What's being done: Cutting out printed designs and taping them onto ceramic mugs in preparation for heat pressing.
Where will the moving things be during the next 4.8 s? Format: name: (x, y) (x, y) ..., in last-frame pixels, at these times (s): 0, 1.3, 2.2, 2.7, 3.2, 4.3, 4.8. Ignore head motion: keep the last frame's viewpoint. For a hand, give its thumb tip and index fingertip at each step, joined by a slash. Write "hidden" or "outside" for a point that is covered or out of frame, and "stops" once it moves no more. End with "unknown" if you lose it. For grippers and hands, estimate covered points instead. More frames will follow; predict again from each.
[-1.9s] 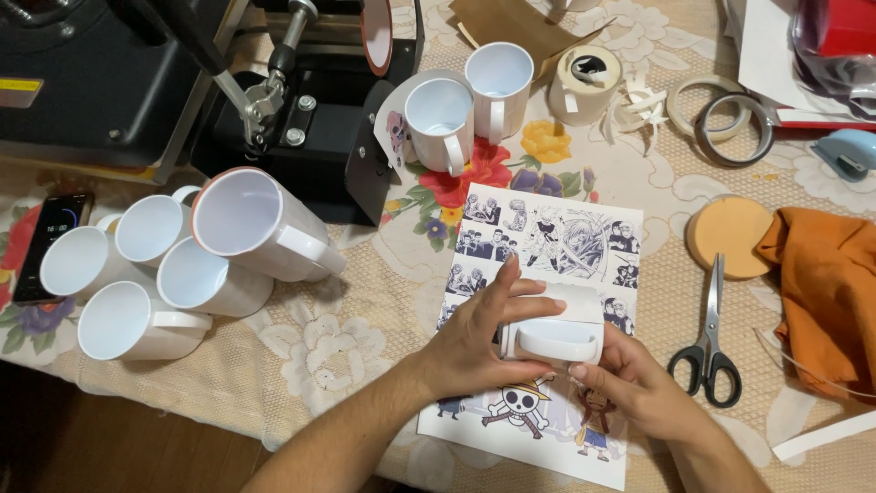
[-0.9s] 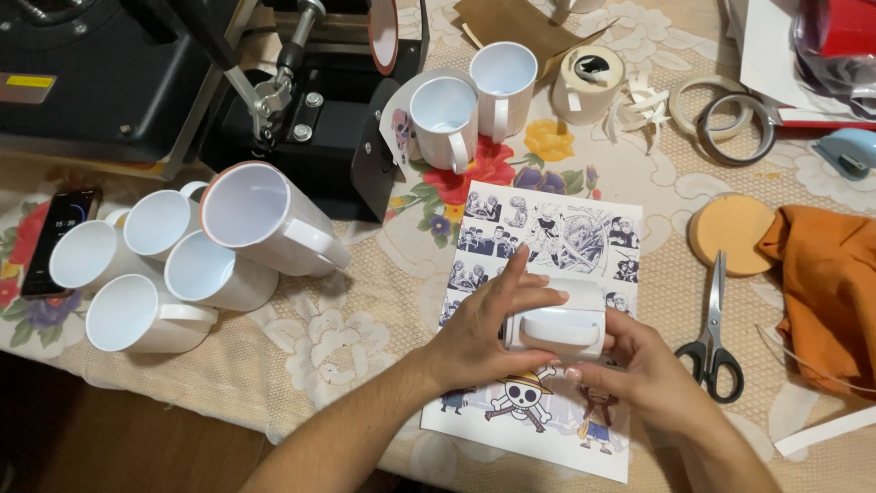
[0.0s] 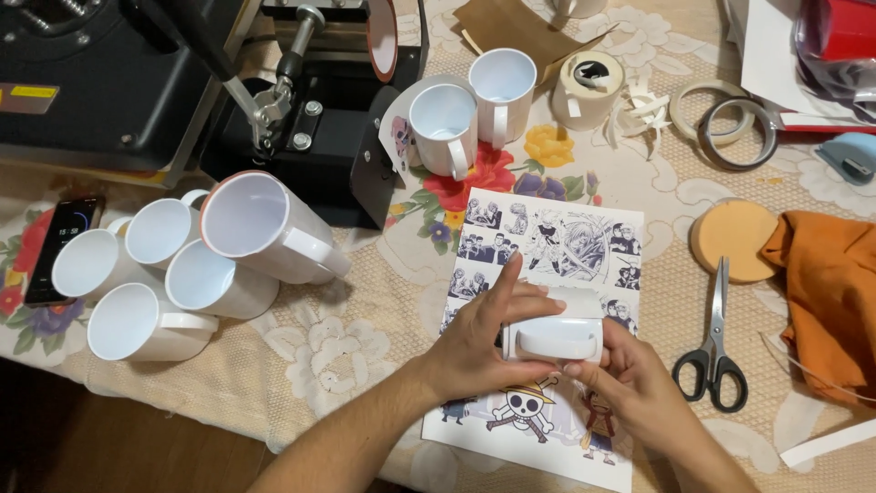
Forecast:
small tab of tape: (574, 108) (574, 108) (574, 108) (565, 110) (579, 112) (554, 125) (577, 242)
left hand: (554, 378)/(515, 258) (548, 369)/(501, 246) (539, 368)/(502, 231) (538, 364)/(504, 229) (537, 363)/(502, 229) (537, 359)/(502, 227) (540, 352)/(502, 216)
right hand: (566, 367)/(559, 337) (568, 370)/(587, 298) (584, 122)/(590, 130) (572, 110)/(576, 118) (582, 112)/(588, 116) (556, 124)/(565, 132) (579, 251)/(607, 251)

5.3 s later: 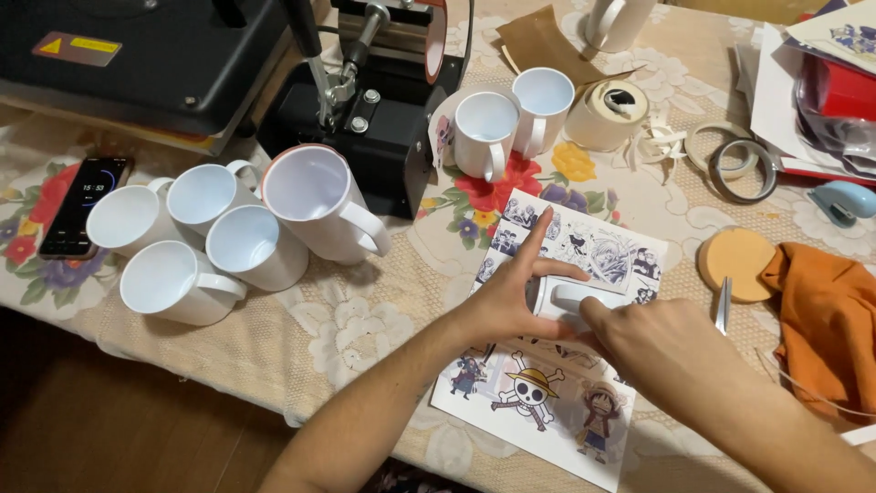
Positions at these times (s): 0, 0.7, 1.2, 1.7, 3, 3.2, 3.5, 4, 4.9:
white mug wrapped in transfer paper: (575, 304) (552, 300) (578, 310) (577, 309) (583, 310) (582, 314) (580, 313) (574, 309) (580, 313)
long curled strip of tape: (620, 100) (620, 100) (620, 100) (620, 100) (620, 100) (620, 100) (620, 100) (614, 98) (589, 226)
left hand: (576, 334)/(545, 208) (570, 338)/(542, 209) (567, 343)/(539, 209) (569, 343)/(542, 210) (570, 342)/(545, 212) (569, 344)/(544, 211) (567, 342)/(543, 209) (565, 338)/(540, 208) (571, 341)/(577, 258)
right hand: (581, 342)/(608, 324) (575, 323)/(596, 294) (575, 350)/(624, 336) (581, 358)/(589, 314) (562, 368)/(580, 318) (637, 301)/(634, 302) (653, 108)/(654, 102) (628, 101)/(625, 105) (608, 271)/(604, 258)

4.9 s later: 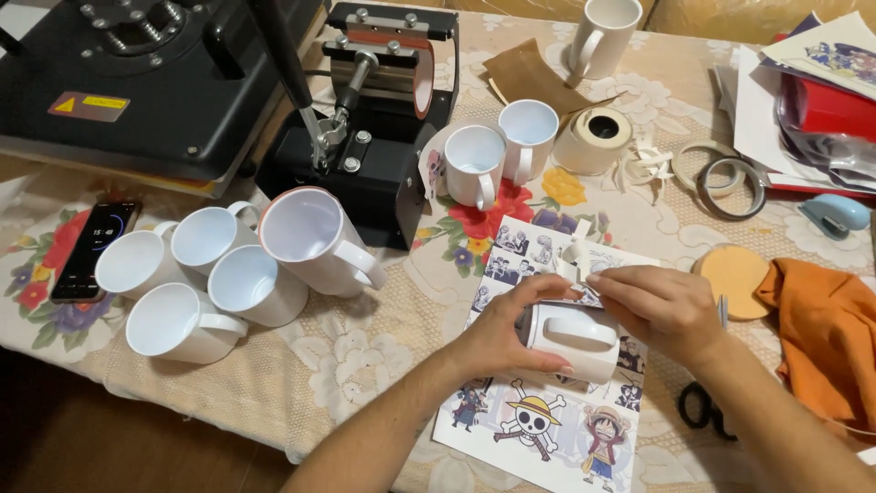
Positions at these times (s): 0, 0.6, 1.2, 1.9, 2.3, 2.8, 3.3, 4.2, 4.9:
long curled strip of tape: (578, 255) (591, 275) (576, 274) (579, 279) (580, 281) (581, 280) (580, 278) (588, 279) (609, 244)
left hand: (567, 369)/(569, 286) (568, 370)/(572, 273) (567, 372)/(577, 290) (565, 391)/(576, 309) (569, 394)/(576, 312) (568, 397)/(570, 304) (566, 400)/(568, 304) (575, 398)/(581, 326) (573, 398)/(588, 317)
right hand: (601, 297)/(595, 285) (619, 266)/(612, 258) (609, 158)/(612, 145) (601, 326)/(597, 319) (588, 340)/(583, 332) (581, 361)/(571, 339) (621, 347)/(567, 364) (599, 277)/(598, 286) (620, 279)/(617, 276)

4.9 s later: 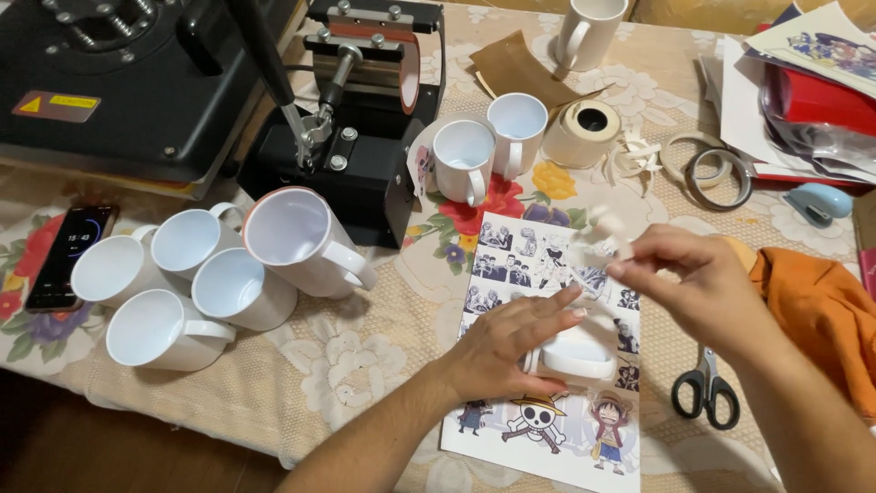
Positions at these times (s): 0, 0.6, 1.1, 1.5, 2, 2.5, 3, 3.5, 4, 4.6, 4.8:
white mug wrapped in transfer paper: (579, 345) (574, 339) (611, 361) (515, 371) (419, 366) (361, 340) (353, 337) stops
long curled strip of tape: (600, 240) (655, 281) (750, 301) (601, 285) (589, 370) (523, 324) (542, 432) (585, 401) (584, 360) (604, 373) (572, 344)
left hand: (566, 394)/(580, 314) (565, 378)/(571, 300) (585, 408)/(591, 323) (471, 401)/(457, 379) (376, 477)/(393, 446) (346, 384)/(322, 364) (534, 455)/(542, 384) (572, 378)/(570, 378) (521, 346)/(548, 324) (591, 391)/(589, 391) (577, 377)/(582, 379)
right hand: (611, 275)/(608, 271) (584, 393)/(608, 297) (613, 421)/(671, 319) (512, 433)/(563, 304) (467, 411)/(473, 345) (528, 389)/(521, 359) (556, 454)/(568, 438) (627, 437)/(642, 428) (672, 409)/(680, 415) (655, 424)/(661, 422) (697, 396)/(702, 400)

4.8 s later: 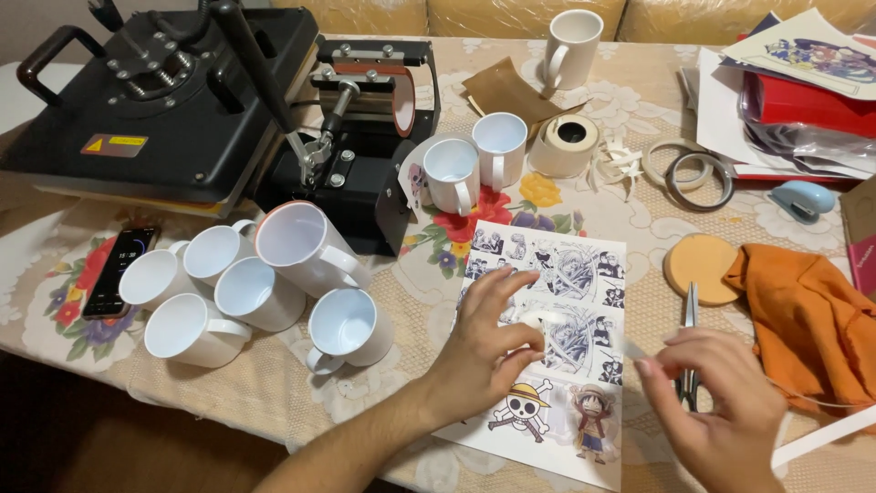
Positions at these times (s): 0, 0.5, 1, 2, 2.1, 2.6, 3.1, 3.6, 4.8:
long curled strip of tape: (531, 322) (601, 129) (607, 133) (592, 136) (592, 129) (592, 125) (590, 129) (590, 128) (576, 132)
short piece of tape: (634, 351) (635, 313) (625, 306) (625, 308) (624, 308) (624, 307) (623, 305) (624, 305) (579, 320)
left hand: (536, 352)/(539, 353) (595, 147)/(590, 122) (606, 152)/(606, 134) (578, 147)/(576, 144) (574, 141)/(582, 132) (579, 142)/(585, 138) (570, 149)/(581, 151) (580, 148)/(581, 143) (564, 315)/(556, 314)
right hand: (640, 364)/(646, 369) (641, 325)/(645, 330) (634, 326)/(637, 326) (636, 325)/(643, 330) (635, 326)/(641, 331) (635, 326)/(641, 331) (635, 324)/(640, 329) (635, 322)/(640, 325) (687, 394)/(724, 361)

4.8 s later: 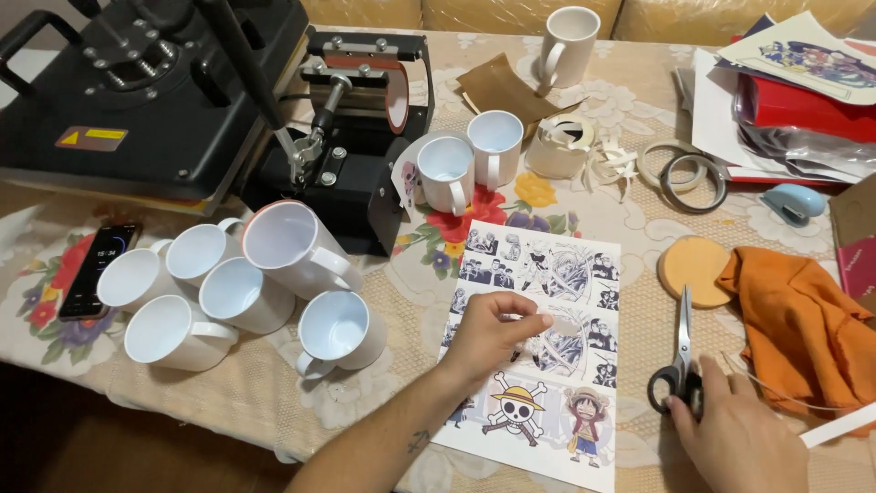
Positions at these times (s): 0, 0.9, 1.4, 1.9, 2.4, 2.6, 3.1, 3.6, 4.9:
black-handled scissors: (682, 359) (659, 414) (604, 395) (608, 395) (612, 378) (607, 382) (608, 379) (627, 377) (593, 370)
short piece of tape: (565, 325) (587, 325) (610, 331) (616, 331) (572, 321) (568, 339) (563, 326) (585, 332) hidden
left hand: (550, 319)/(542, 318) (571, 325)/(566, 327) (589, 331)/(585, 336) (594, 333)/(592, 337) (565, 330)/(523, 257) (567, 326)/(528, 256) (556, 318)/(521, 256) (576, 337)/(539, 263) (458, 363)/(381, 324)
right hand: (671, 397)/(708, 364) (604, 462)/(636, 408) (568, 425)/(583, 417) (571, 422)/(584, 416) (631, 402)/(622, 384) (625, 390)/(628, 377) (651, 406)/(640, 379) (634, 435)/(646, 376) (422, 216)/(471, 148)

